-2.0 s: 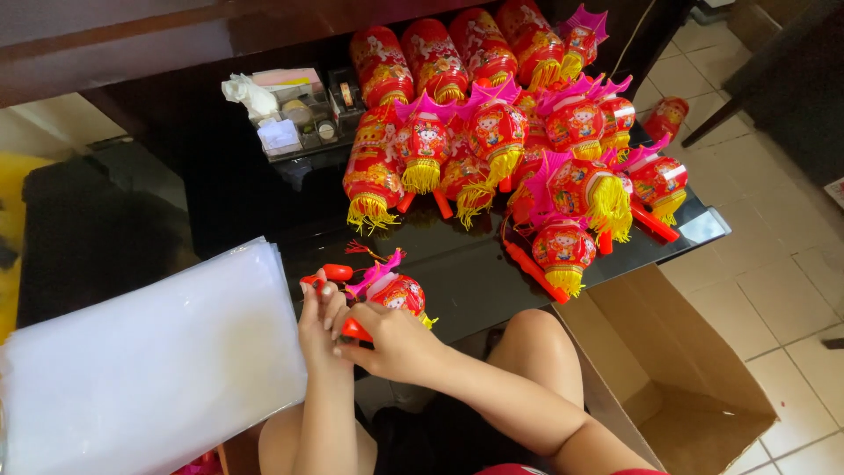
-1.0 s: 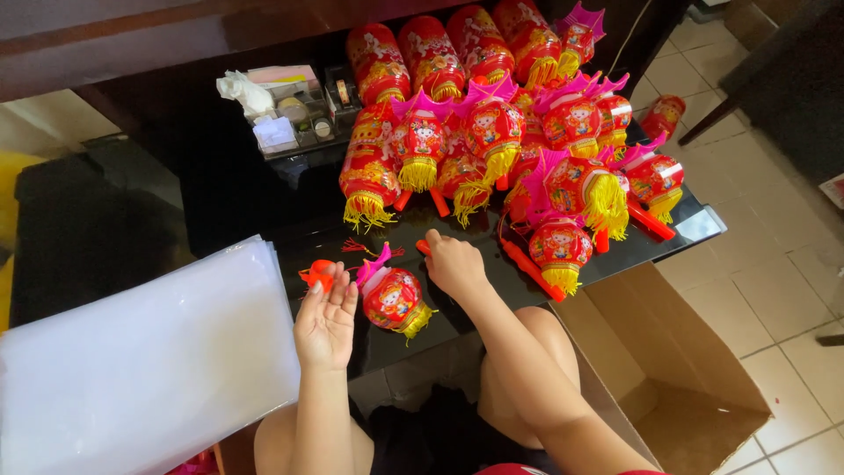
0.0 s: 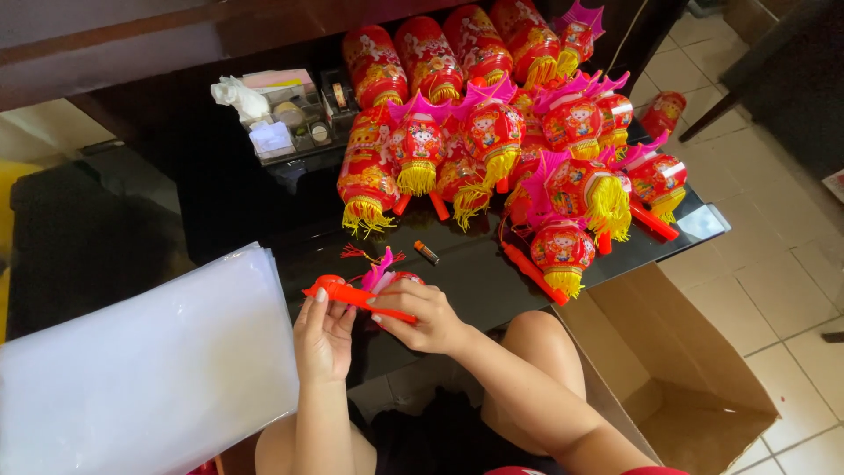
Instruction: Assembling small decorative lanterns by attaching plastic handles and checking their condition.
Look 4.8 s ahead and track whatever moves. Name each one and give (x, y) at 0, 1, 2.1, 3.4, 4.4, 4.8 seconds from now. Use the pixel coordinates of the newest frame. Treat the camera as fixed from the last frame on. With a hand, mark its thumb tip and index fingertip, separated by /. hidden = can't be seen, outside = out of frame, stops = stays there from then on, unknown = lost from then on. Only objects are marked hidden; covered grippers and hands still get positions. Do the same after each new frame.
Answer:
left hand: (320, 291)/(326, 282) (325, 291)/(324, 290) (326, 296)/(328, 276) (325, 294)/(325, 275) (335, 296)/(333, 278) (337, 299)/(334, 279)

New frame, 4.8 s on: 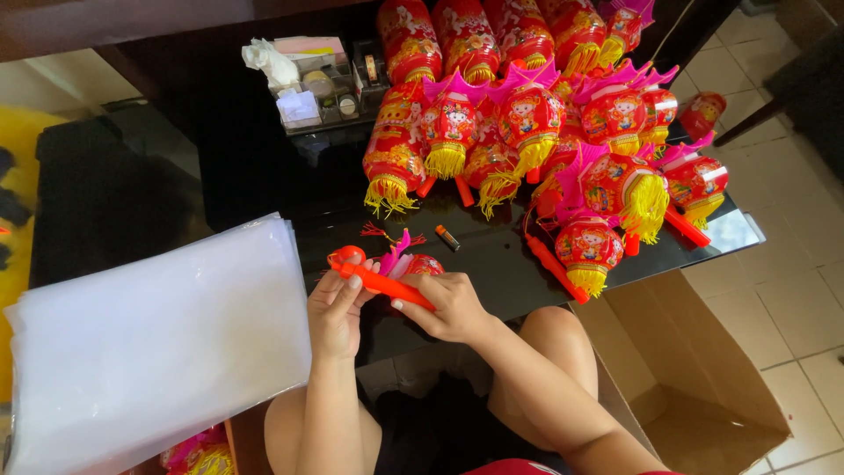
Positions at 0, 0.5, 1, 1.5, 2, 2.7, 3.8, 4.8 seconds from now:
round red lantern with pink top and yellow tassel: (418, 273) (418, 273) (390, 274) (382, 285) (353, 259) (346, 265) (336, 359) outside
red plastic lantern handle: (385, 285) (392, 257) (431, 243) (462, 220) (427, 231) (420, 235) (352, 308) hidden
left hand: (356, 276)/(354, 256) (362, 274)/(358, 256) (420, 291)/(339, 259) (407, 282)/(377, 251) (351, 257)/(364, 232) (349, 266)/(356, 243) (306, 365)/(334, 309) outside
right hand: (397, 300)/(401, 288) (417, 278)/(409, 287) (459, 257)/(433, 259) (478, 237)/(443, 256) (440, 247)/(414, 262) (436, 252)/(411, 267) (386, 323)/(383, 314) (381, 313)/(371, 300)

